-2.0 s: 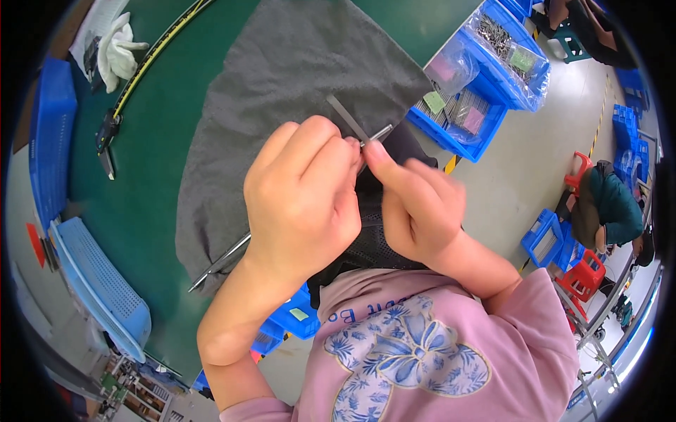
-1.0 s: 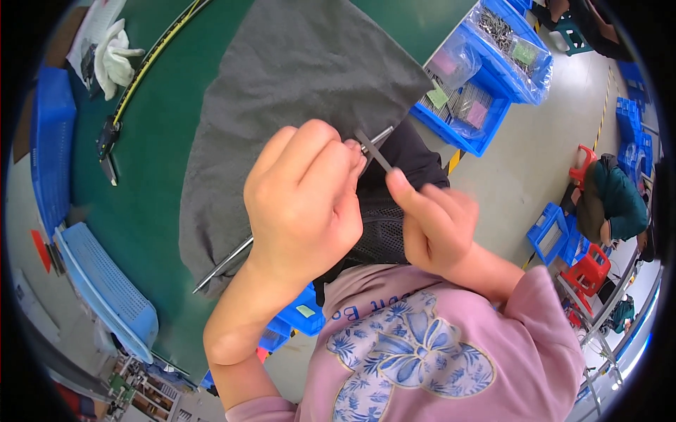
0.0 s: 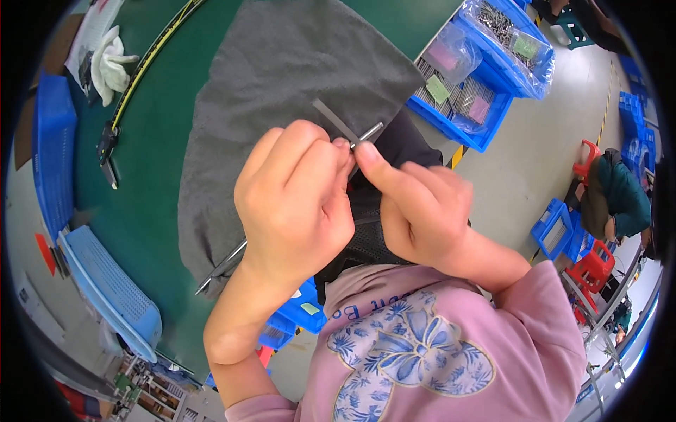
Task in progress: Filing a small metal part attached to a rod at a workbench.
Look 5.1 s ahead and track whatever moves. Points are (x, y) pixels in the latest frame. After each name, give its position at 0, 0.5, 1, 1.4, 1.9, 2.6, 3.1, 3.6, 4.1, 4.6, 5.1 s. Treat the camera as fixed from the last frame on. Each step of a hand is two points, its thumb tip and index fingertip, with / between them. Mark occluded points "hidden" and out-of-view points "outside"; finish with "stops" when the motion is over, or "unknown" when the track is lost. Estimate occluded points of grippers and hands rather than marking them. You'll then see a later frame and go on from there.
flat metal hand file: (346, 131) (359, 144) (368, 153) (361, 136) (357, 128) (381, 156) (353, 124) (361, 132) (371, 156) (374, 160) (364, 143)
right hand: (403, 190)/(370, 156) (395, 179)/(372, 156) (381, 176)/(362, 155) (370, 169)/(354, 150) (374, 166)/(357, 150) (412, 196)/(382, 159) (412, 188)/(376, 149) (392, 182)/(368, 159) (388, 181)/(371, 159) (381, 177)/(361, 160) (402, 182)/(372, 154)

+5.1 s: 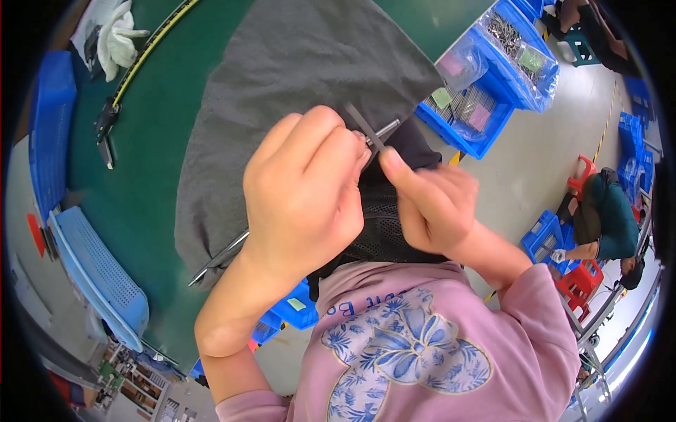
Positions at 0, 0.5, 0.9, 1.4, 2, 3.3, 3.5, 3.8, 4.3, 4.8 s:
flat metal hand file: (374, 138) (361, 115) (382, 148) (358, 122) (370, 144) (409, 176) (407, 173) (403, 166) (385, 167) (377, 159)
left hand: (351, 156)/(353, 153) (352, 155)/(354, 154) (351, 156)/(353, 155) (349, 156)/(350, 155) (347, 155)/(345, 156) (347, 153)/(348, 153) (344, 153)/(343, 156) stops
right hand: (407, 181)/(383, 150) (423, 185)/(387, 143) (405, 185)/(384, 153) (386, 174)/(367, 146) (376, 171)/(361, 148) (427, 200)/(414, 179) (423, 201)/(417, 180) (422, 203)/(412, 173) (417, 209)/(401, 175) (412, 203)/(382, 159)

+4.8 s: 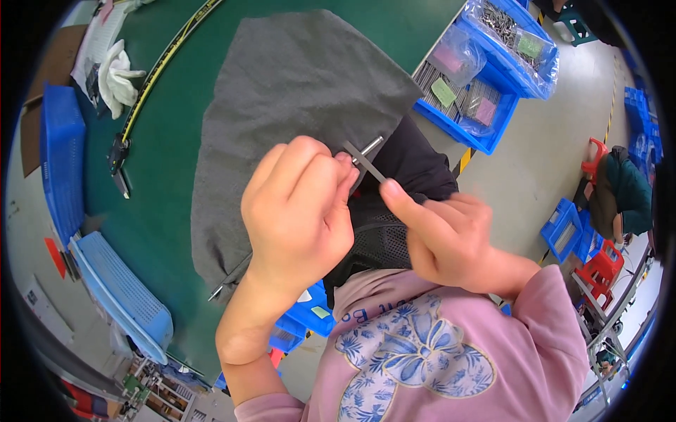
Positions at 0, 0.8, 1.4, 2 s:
steel rod with small metal fitting: (355, 160) (325, 161) (332, 141) (335, 158)
flat metal hand file: (375, 172) (415, 66) (391, 112) (386, 53)
gray cloth: (290, 113) (290, 113) (261, 108) (264, 111)
left hand: (342, 170)/(337, 176) (319, 175)/(312, 167) (326, 148)/(319, 147) (322, 166)/(321, 165)
right hand: (415, 211)/(378, 173) (391, 101)/(411, 91) (347, 126)/(348, 115) (375, 100)/(372, 79)

